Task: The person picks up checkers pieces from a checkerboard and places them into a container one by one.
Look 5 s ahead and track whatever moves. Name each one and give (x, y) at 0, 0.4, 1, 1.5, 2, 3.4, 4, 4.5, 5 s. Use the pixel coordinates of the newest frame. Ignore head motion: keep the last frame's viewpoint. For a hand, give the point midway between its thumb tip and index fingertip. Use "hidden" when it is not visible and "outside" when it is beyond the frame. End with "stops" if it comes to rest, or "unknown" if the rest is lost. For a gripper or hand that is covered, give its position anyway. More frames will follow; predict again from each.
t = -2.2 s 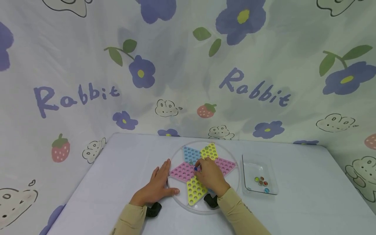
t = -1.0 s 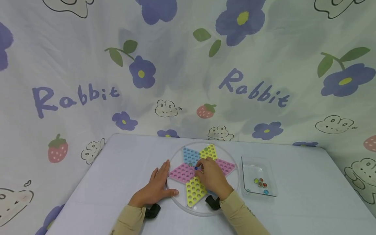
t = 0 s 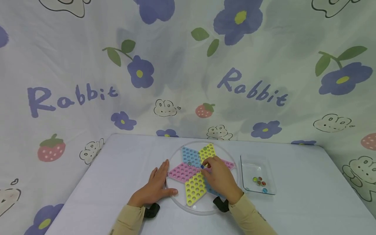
dark blue marble: (202, 166) (206, 166) (214, 166) (223, 169) (231, 172) (248, 176) (245, 185) stops
right hand: (196, 170) (200, 170) (207, 169) (217, 172) (226, 174) (242, 180) (242, 179) (236, 176) (224, 172)

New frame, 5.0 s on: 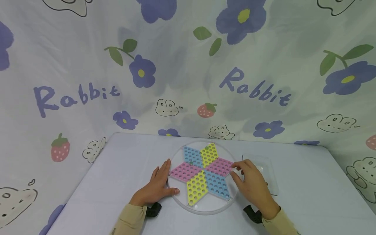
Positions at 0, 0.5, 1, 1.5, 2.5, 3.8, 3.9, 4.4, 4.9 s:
right hand: (226, 172) (215, 170) (206, 167) (197, 166) (186, 163) stops

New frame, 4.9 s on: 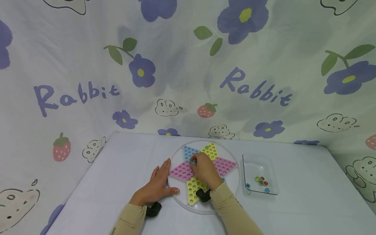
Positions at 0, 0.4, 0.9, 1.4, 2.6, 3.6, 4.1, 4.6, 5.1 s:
clear teal marble: (192, 163) (192, 162) (194, 162) (198, 162) (209, 166) (230, 171) (241, 176) (249, 182) (252, 183)
right hand: (184, 165) (184, 164) (186, 164) (189, 164) (201, 168) (221, 172) (232, 175) (241, 179) (244, 180)

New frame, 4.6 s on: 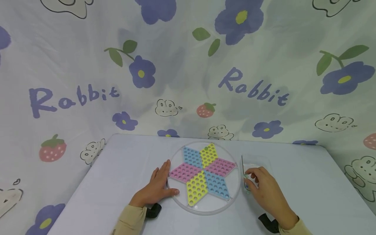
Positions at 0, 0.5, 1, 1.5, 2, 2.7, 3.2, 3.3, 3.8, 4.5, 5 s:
clear teal marble: (246, 176) (248, 178) (247, 178) (259, 170) stops
right hand: (240, 179) (243, 180) (243, 181) (240, 177) (227, 169) (214, 161) (206, 157) (206, 156) (201, 151) (199, 146) (199, 147)

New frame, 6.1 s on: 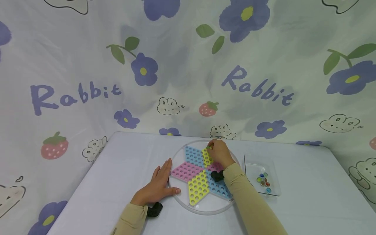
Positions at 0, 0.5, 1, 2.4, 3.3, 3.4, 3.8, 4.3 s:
clear green marble: (209, 148) (207, 145) (207, 144) (217, 153) (232, 166) (235, 168) (241, 172) (248, 176)
right hand: (201, 149) (200, 147) (198, 146) (211, 156) (226, 169) (228, 171) (235, 175) (242, 178)

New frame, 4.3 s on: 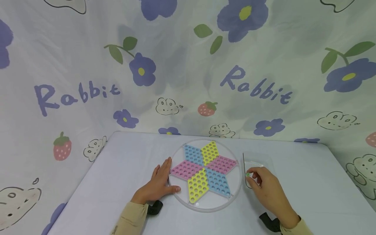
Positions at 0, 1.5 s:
clear green marble: (247, 175) (249, 185)

